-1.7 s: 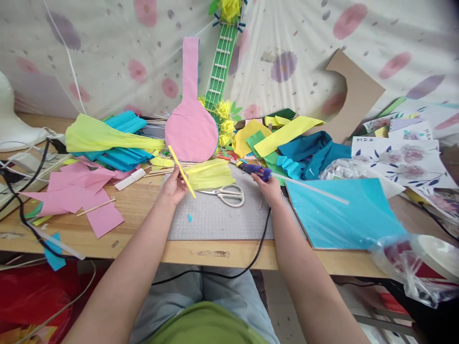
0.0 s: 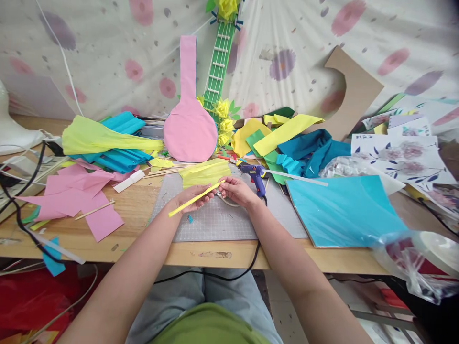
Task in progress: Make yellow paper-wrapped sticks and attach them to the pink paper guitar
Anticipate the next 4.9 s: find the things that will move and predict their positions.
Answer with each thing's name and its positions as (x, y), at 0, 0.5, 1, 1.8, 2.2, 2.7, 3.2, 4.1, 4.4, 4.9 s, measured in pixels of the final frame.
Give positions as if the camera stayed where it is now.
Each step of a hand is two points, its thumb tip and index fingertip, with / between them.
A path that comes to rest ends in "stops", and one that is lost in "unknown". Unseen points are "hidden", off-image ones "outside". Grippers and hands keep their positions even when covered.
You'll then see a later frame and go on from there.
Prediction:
yellow paper-wrapped stick: (195, 200) (205, 180) (199, 176) (198, 175) (194, 173) (200, 177) (205, 178) (207, 181) (207, 182) (209, 184)
left hand: (212, 186)/(213, 190) (195, 170)/(197, 171) (191, 168)/(193, 170) (190, 168)/(192, 169) (184, 168)/(187, 168) (191, 168)/(194, 170) (196, 169)/(198, 171) (199, 172)/(201, 172) (199, 172)/(201, 173) (203, 173)/(205, 174)
right hand: (222, 185)/(220, 183) (217, 181)/(210, 189) (212, 186)/(217, 188) (220, 179)/(218, 185) (218, 182)/(219, 185) (222, 177)/(226, 183) (216, 186)/(220, 189) (212, 184)/(217, 190) (216, 178)/(217, 188) (214, 180)/(216, 190)

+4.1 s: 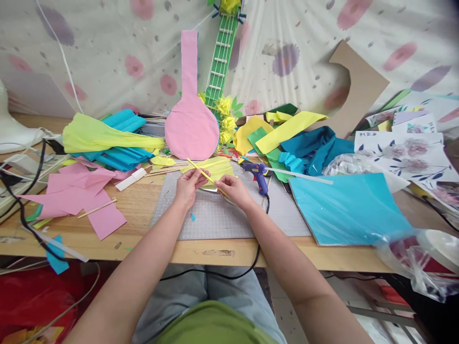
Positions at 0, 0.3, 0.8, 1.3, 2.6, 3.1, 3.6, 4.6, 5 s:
left hand: (201, 169)/(202, 170) (201, 170)/(203, 171) (205, 171)/(207, 172) (205, 171)/(208, 174) (200, 168)/(203, 170) (202, 170)/(204, 171) (201, 170)/(203, 171) (193, 168)/(193, 174) (188, 166)/(190, 172)

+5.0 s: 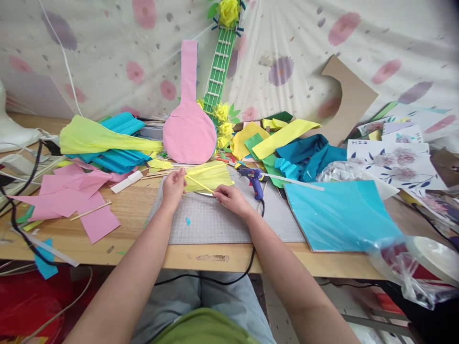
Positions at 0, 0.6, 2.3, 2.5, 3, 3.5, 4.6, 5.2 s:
yellow paper-wrapped stick: (199, 183) (196, 179) (143, 188) stops
bare wooden stick: hidden hidden hidden hidden hidden hidden (203, 187) (198, 175)
white-handled scissors: (209, 195) (209, 195) (209, 195) (222, 195) (224, 195) (231, 180) (239, 189) (239, 189)
small yellow crepe paper sheet: (208, 177) (208, 177) (208, 177) (208, 177) (208, 177) (208, 177) (199, 178) (198, 181)
left hand: (185, 169)/(187, 175) (178, 168)/(175, 167) unknown
right hand: (215, 193)/(216, 198) (221, 188)/(221, 190) (228, 181)/(229, 190) (225, 190)/(228, 190) (229, 201)/(226, 195) (232, 186)/(234, 183) (215, 189)/(215, 190) (216, 184)/(215, 189)

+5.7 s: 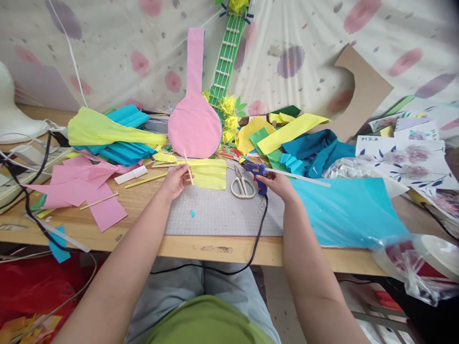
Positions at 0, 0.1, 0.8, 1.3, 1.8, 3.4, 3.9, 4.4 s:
blue hot glue gun: (257, 171) (254, 169) (224, 178) (221, 183) (221, 181) (230, 172) (234, 169) (238, 167)
bare wooden stick: (189, 167) (195, 172) (192, 170) (193, 171) (195, 172) (197, 184) stops
left hand: (190, 166)/(190, 168) (195, 169)/(195, 172) (194, 168)/(192, 171) (195, 170)/(193, 173) (198, 171)/(195, 175) (201, 179)/(197, 182) (202, 181)/(198, 184) (203, 183)/(197, 185)
right hand: (257, 176)/(264, 181) (253, 174)/(257, 179) (223, 183)/(225, 189) (218, 189)/(222, 193) (219, 188)/(223, 192) (226, 177)/(231, 184) (230, 174)/(235, 182) (233, 171)/(238, 182)

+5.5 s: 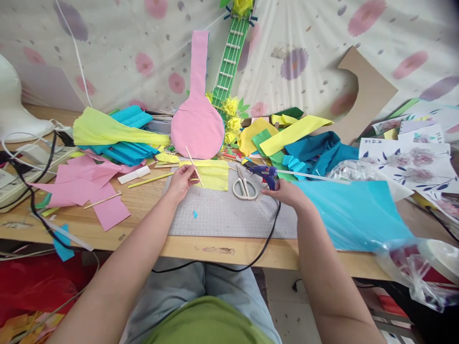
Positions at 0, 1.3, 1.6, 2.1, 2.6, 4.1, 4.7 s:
bare wooden stick: (194, 166) (210, 160) (212, 165) (213, 171) (211, 167) (196, 162) (199, 172)
left hand: (196, 166)/(195, 169) (183, 163)/(182, 168) (196, 175)/(196, 178) (197, 185)/(198, 178) (188, 181)/(196, 176) (179, 180)/(183, 170) (180, 178)/(174, 173)
right hand: (261, 190)/(274, 190) (214, 172)/(216, 177) (219, 177)/(220, 182) (223, 183)/(225, 186) (221, 177)/(223, 181) (210, 172)/(211, 175) (211, 179)/(210, 181)

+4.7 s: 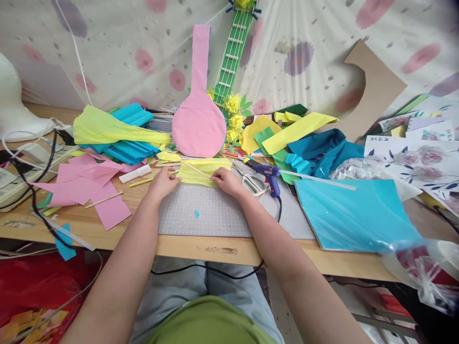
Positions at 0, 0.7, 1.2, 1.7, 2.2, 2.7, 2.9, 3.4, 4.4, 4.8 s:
bare wooden stick: (200, 171) (201, 168) (218, 155) (219, 156) (217, 159) (215, 158) (216, 158) (198, 174) stops
right hand: (212, 178)/(212, 180) (213, 178)/(213, 180) (222, 167)/(224, 171) (224, 169)/(224, 172) (222, 170)/(223, 173) (223, 171)/(223, 173) (223, 170)/(223, 172) (214, 182)/(215, 184) (217, 186)/(216, 188) (217, 187)/(217, 190)

